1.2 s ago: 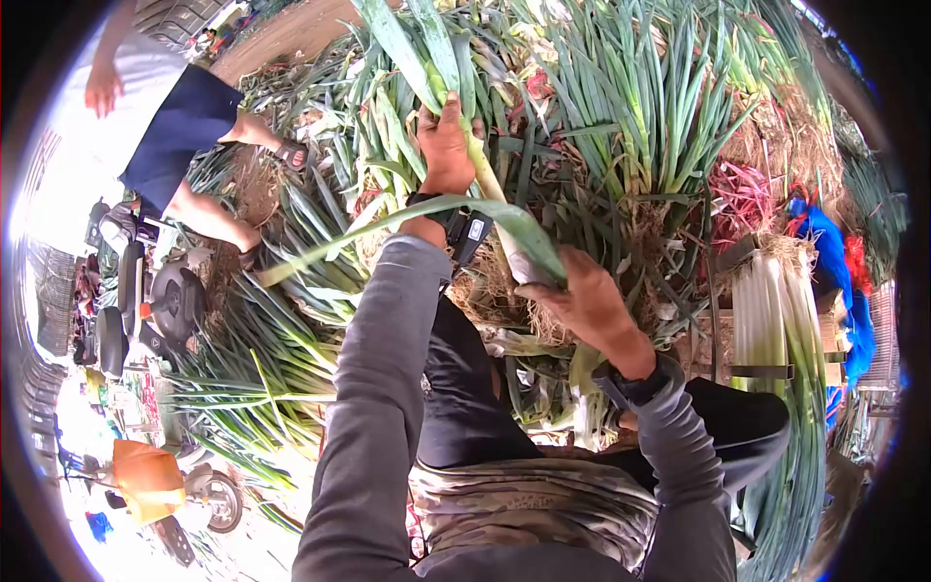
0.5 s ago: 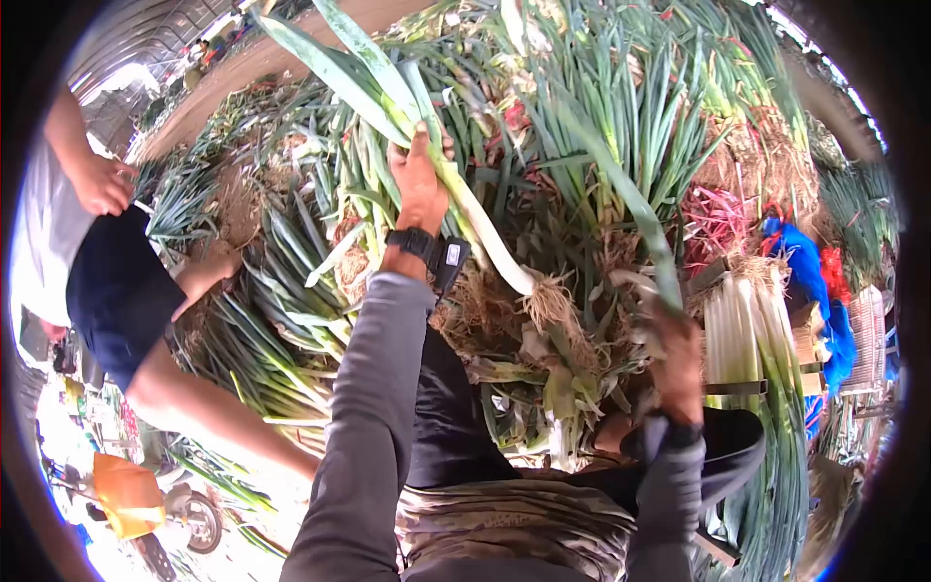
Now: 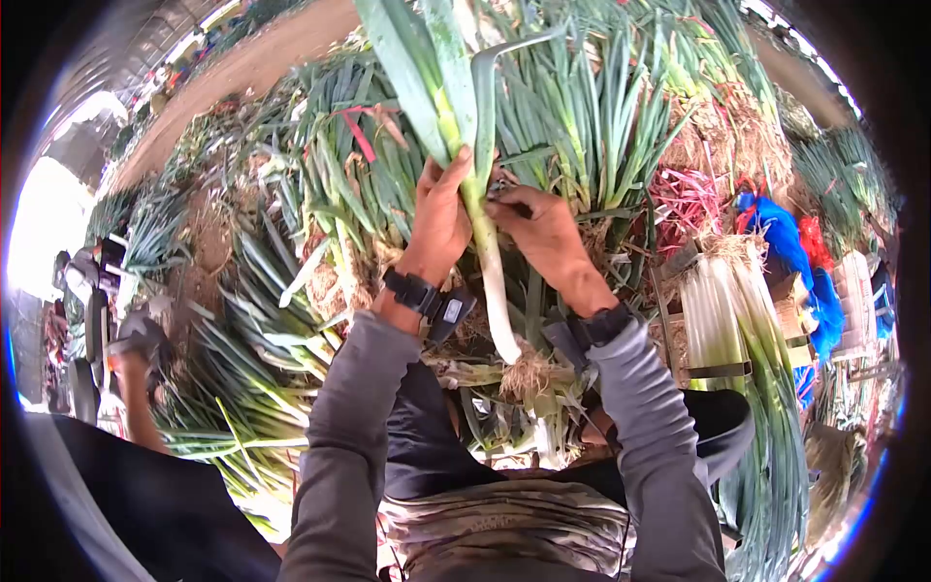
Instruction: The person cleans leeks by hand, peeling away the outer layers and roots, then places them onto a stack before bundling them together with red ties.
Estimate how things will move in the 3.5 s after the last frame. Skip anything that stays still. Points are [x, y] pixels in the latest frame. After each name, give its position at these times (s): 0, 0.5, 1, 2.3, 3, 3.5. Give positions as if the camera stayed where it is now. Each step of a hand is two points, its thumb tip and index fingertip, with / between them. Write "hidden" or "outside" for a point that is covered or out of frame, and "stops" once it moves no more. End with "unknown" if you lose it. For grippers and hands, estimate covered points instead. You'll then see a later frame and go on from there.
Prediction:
leek with white stalk and green leaves: [468, 186] [428, 172] [346, 187] [368, 190] [365, 208] [416, 196]
pale thin leek skin: hidden [484, 295] [586, 398] hidden hidden hidden
left hand: [468, 150]/[469, 137] [412, 127]/[421, 128] [308, 151]/[326, 153] [325, 150]/[335, 148] [330, 168]/[336, 177] [392, 152]/[406, 143]
right hand: [492, 214]/[496, 210] [504, 284]/[508, 289] [639, 361]/[637, 354] [512, 317]/[508, 260] [510, 423]/[502, 416] [541, 291]/[548, 258]

